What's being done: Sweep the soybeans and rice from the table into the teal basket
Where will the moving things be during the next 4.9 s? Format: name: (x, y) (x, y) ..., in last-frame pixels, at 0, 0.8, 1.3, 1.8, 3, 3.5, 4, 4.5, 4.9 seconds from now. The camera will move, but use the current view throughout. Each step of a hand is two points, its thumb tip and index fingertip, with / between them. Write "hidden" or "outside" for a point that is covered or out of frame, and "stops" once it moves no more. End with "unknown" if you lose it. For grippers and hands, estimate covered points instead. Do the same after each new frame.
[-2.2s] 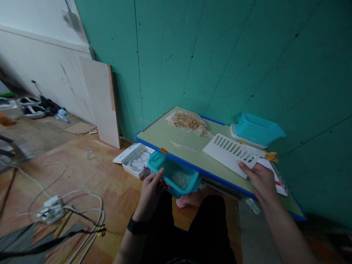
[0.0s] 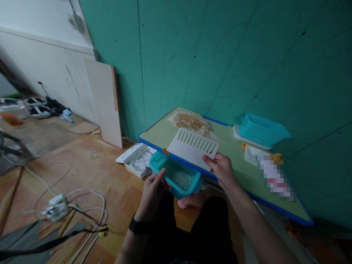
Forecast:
teal plastic basket: (175, 175) (175, 175) (174, 175) (175, 175) (173, 174) (174, 174) (174, 173) (170, 173) (167, 173)
white slotted plastic scraper: (193, 148) (222, 147) (212, 147) (207, 145) (190, 143) (189, 147) (190, 148) (211, 142) (194, 137)
left hand: (165, 169)/(163, 182) (164, 170)/(162, 181) (163, 170)/(163, 181) (164, 170)/(163, 182) (162, 169)/(161, 181) (163, 169)/(162, 181) (162, 169)/(161, 181) (158, 168)/(157, 180) (156, 167)/(155, 180)
right hand: (202, 155)/(201, 156) (229, 153)/(228, 153) (219, 154)/(219, 154) (216, 153)/(215, 153) (197, 149)/(198, 150) (196, 154)/(197, 155) (197, 155)/(197, 155) (216, 148)/(218, 147) (200, 144)/(202, 145)

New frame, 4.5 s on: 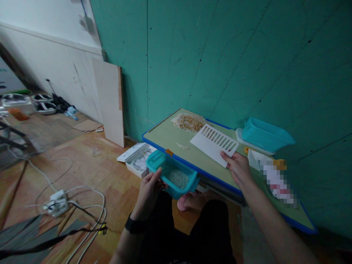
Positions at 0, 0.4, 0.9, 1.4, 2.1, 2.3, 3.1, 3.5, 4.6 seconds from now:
white slotted plastic scraper: (214, 144) (198, 139) (192, 140) (189, 146) (189, 147) (190, 148) (256, 162) (253, 149) (236, 138)
left hand: (162, 168)/(160, 180) (160, 167)/(158, 180) (160, 168)/(159, 181) (161, 168)/(159, 180) (161, 169)/(158, 181) (160, 169)/(159, 181) (164, 172)/(162, 182) (167, 174)/(163, 181) (168, 174)/(164, 184)
right hand: (220, 151)/(221, 150) (203, 146)/(205, 147) (197, 146)/(200, 147) (195, 153)/(198, 154) (195, 155)/(197, 155) (196, 156)/(198, 156) (255, 170)/(251, 170) (256, 159)/(257, 154) (240, 144)/(242, 142)

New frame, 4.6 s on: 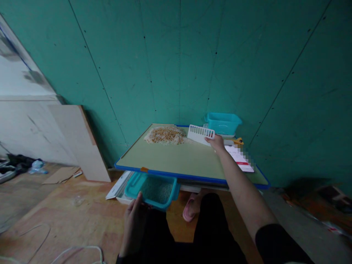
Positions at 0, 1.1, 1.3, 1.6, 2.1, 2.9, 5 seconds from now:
white slotted plastic scraper: (201, 135) (199, 136) (198, 135) (198, 138) (181, 136) (175, 135) hidden
right hand: (205, 138)/(206, 136) (203, 140)/(204, 137) (202, 138)/(203, 135) (202, 141)/(203, 136) (190, 135)/(191, 134) (183, 131)/(182, 132) unknown

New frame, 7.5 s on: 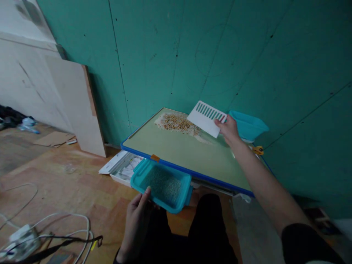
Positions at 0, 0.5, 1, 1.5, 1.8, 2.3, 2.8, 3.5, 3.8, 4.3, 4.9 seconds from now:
teal plastic basket: (162, 185) (167, 184) (168, 185) (167, 184) (168, 184) (168, 184) (167, 184) (167, 185) (168, 184) (170, 184) (172, 185)
white slotted plastic scraper: (207, 118) (226, 141) (217, 136) (204, 133) (199, 136) (205, 133) (213, 141) (185, 140) (181, 141) (230, 152) (225, 155)
left hand: (152, 190)/(152, 200) (157, 183)/(155, 195) (159, 184)/(156, 194) (158, 184)/(156, 194) (158, 184)/(156, 196) (158, 184)/(156, 196) (158, 185)/(156, 197) (157, 184)/(156, 197) (158, 184)/(156, 198) (161, 184)/(159, 197) (164, 185)/(161, 197)
right hand: (213, 120)/(217, 119) (234, 143)/(238, 144) (226, 137)/(229, 138) (213, 135)/(218, 135) (208, 137)/(214, 137) (215, 137)/(220, 137) (221, 144)/(226, 147) (194, 141)/(200, 142) (192, 140)/(198, 143) (240, 156)/(243, 155) (237, 157)/(239, 153)

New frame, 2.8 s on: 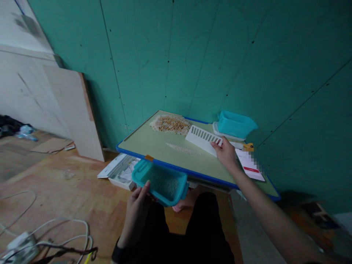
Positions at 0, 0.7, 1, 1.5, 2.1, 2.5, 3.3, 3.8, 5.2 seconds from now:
white slotted plastic scraper: (204, 140) (177, 139) (173, 141) (219, 150) (215, 153) (222, 158) (193, 155) (184, 154) (207, 151)
left hand: (151, 182)/(150, 194) (150, 181)/(149, 195) (151, 182)/(149, 195) (153, 181)/(152, 194) (156, 183)/(154, 194) (158, 183)/(157, 194) (158, 182)/(157, 194) (157, 182)/(156, 195) (155, 182)/(155, 194)
right hand: (211, 142)/(216, 145) (185, 140)/(191, 141) (182, 140)/(189, 142) (228, 152)/(231, 152) (225, 154)/(227, 150) (231, 158)/(233, 154) (201, 153)/(204, 151) (192, 152)/(196, 149) (214, 151)/(218, 146)

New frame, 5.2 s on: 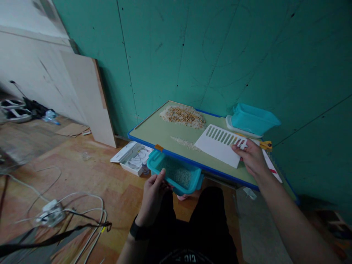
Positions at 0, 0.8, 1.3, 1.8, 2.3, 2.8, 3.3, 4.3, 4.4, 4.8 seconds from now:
white slotted plastic scraper: (221, 145) (215, 142) (216, 149) (199, 143) (191, 144) (193, 143) (207, 140) (199, 140) (196, 140) (192, 138)
right hand: (230, 145)/(234, 141) (224, 143)/(228, 140) (226, 149)/(229, 144) (208, 142)/(212, 139) (200, 143)/(204, 139) (203, 142)/(206, 138) (217, 141)/(220, 138) (208, 139)/(212, 137) (205, 139)/(209, 137) (201, 136)/(205, 134)

